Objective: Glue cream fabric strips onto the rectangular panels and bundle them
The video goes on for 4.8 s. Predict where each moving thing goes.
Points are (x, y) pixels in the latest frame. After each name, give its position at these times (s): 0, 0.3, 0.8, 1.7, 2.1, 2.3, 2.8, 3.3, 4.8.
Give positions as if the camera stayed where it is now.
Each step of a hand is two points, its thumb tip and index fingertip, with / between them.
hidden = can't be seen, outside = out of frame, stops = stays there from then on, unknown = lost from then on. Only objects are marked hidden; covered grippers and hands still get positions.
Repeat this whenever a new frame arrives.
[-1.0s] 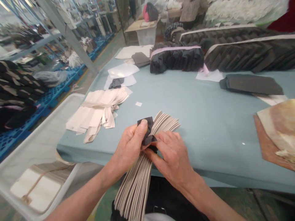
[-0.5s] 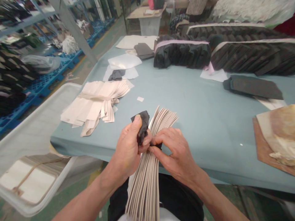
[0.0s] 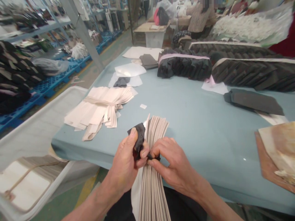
stack of cream rectangular panels: (151, 172) (149, 169) (145, 174) (140, 167) (138, 170) (138, 169) (139, 169) (144, 168) (144, 166)
black fabric tie strip: (140, 141) (144, 138) (142, 146) (148, 154) (156, 140) (144, 154) (145, 154) (138, 145) (144, 158)
left hand: (144, 126)/(142, 152) (143, 126)/(152, 145) (144, 124)/(142, 145) (145, 142)/(142, 153) (149, 148)/(146, 154) (148, 150)/(143, 159) (145, 145)/(139, 159) (145, 141)/(142, 154) (137, 151)/(128, 155)
right hand: (150, 156)/(157, 163) (149, 152)/(153, 162) (149, 150)/(141, 146) (152, 148)/(143, 147) (149, 161)/(141, 156) (140, 144)/(137, 146) (135, 137)/(133, 143) (145, 150)/(153, 158) (142, 144)/(135, 144)

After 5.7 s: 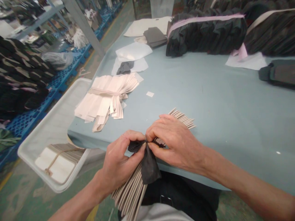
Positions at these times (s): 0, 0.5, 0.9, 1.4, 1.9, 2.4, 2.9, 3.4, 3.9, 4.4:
stack of cream rectangular panels: (144, 165) (144, 166) (145, 167) (151, 165) (150, 168) (148, 166) (145, 172) (145, 170) (145, 167) (149, 164)
black fabric tie strip: (148, 156) (151, 157) (153, 160) (153, 158) (153, 159) (152, 155) (153, 158) (155, 156) (155, 154) (158, 155)
left hand: (142, 142)/(144, 143) (142, 146)/(148, 145) (141, 148)/(144, 151) (145, 148)/(150, 150) (146, 147)/(151, 151) (146, 148)/(149, 151) (149, 149)/(148, 157) (150, 150)/(143, 160) (148, 153)/(140, 163) (147, 165)/(147, 175)
right hand: (152, 140)/(152, 145) (154, 142)/(154, 147) (154, 143)/(155, 150) (156, 146)/(152, 144) (160, 143)/(158, 149) (161, 144)/(158, 148) (154, 149)/(164, 152) (157, 147)/(165, 153) (159, 149)/(164, 154) (157, 143)/(165, 150)

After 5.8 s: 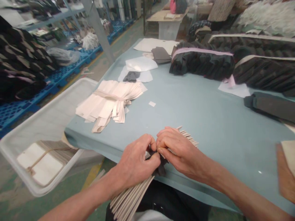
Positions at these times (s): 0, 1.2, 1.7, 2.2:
stack of cream rectangular panels: (147, 174) (153, 141) (56, 188) (53, 180)
black fabric tie strip: (159, 161) (144, 148) (53, 179) (42, 179)
left hand: (156, 154)/(154, 153) (138, 175)/(137, 159) (21, 218)/(57, 184) (45, 190)/(52, 186)

